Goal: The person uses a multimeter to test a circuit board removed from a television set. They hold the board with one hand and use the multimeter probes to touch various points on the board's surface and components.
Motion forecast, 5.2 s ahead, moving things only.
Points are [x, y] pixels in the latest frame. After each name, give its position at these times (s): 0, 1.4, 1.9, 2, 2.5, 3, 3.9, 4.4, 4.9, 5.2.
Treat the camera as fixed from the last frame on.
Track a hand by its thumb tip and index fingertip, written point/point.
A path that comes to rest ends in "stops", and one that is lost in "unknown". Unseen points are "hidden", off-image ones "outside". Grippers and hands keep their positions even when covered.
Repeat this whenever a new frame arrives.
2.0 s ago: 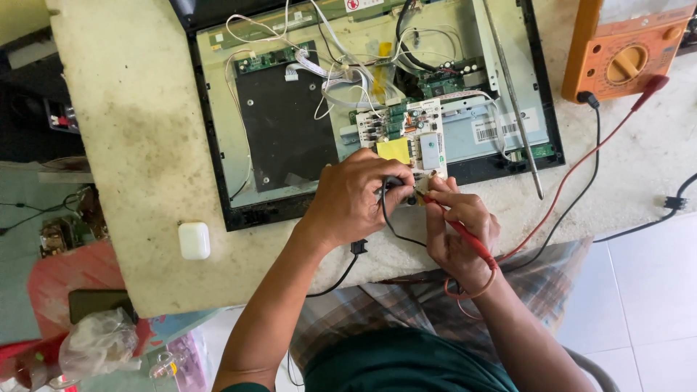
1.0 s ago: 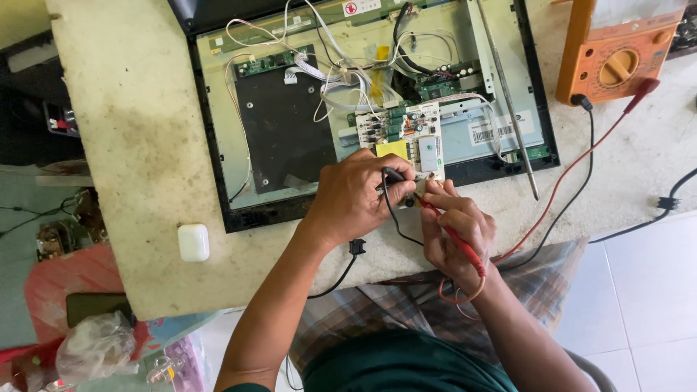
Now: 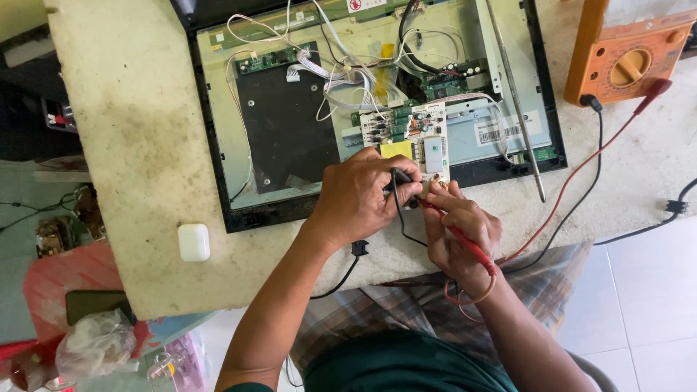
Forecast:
white circuit board with yellow transformer: [406, 150] [406, 153] [406, 171] [404, 171] [392, 175] [403, 119] [386, 123] stops
red multimeter probe: [463, 237] [469, 234] [473, 210] [469, 209] [462, 211] [455, 177] [449, 177] [451, 176] [454, 172] [456, 172]
black multimeter probe: [402, 176] [393, 178] [354, 234] [362, 238] [341, 221] [321, 151] [332, 149] stops
left hand: [415, 186]/[414, 182] [410, 185]/[412, 183] [369, 211]/[369, 198] [377, 211]/[373, 193] [376, 205]/[364, 187] [360, 139]/[334, 114] [341, 122]/[342, 104] [346, 126]/[349, 120] stops
right hand: [424, 208]/[440, 222] [428, 207]/[445, 214] [444, 189]/[455, 175] [434, 190]/[451, 177] [433, 189]/[441, 181] [439, 140]/[451, 106] [415, 150]/[427, 128] [421, 145]/[429, 126] [429, 140]/[432, 124] [433, 139]/[433, 125]

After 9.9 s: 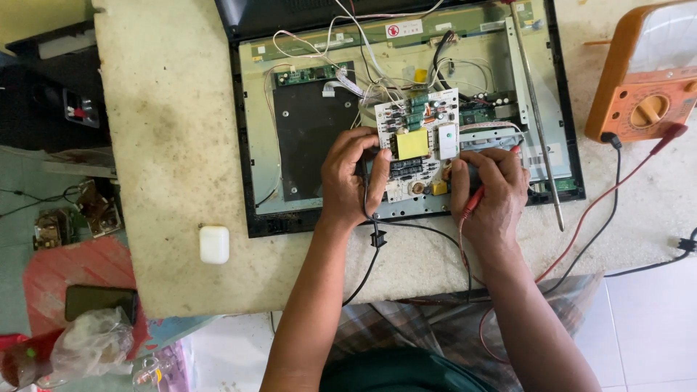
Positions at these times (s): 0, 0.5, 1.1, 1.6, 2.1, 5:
white circuit board with yellow transformer: [418, 145] [418, 145] [418, 144] [418, 144] [423, 164] [405, 205]
red multimeter probe: [480, 193] [480, 192] [480, 191] [480, 191] [496, 210] [446, 216]
right hand: [458, 162]/[460, 158] [458, 162]/[460, 157] [458, 162]/[460, 157] [458, 161]/[460, 157] [471, 178]/[469, 176] [390, 247]/[413, 185]

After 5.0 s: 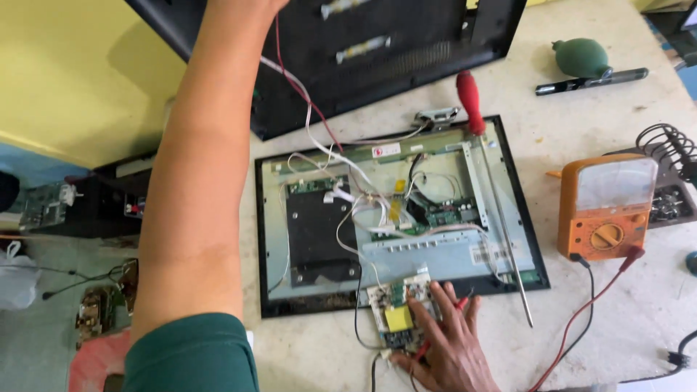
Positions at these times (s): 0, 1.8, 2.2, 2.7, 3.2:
white circuit board with yellow transformer: [404, 315] [384, 228] [383, 235] [387, 242] [394, 264]
red multimeter probe: [441, 327] [416, 236] [433, 240] [427, 252] [439, 272]
black multimeter probe: hidden hidden [358, 262] [355, 263] [362, 282]
right hand: [392, 356]/[410, 297] [375, 268]/[391, 217] [405, 234]/[413, 225] [410, 243]/[416, 237] [423, 260]/[423, 257]

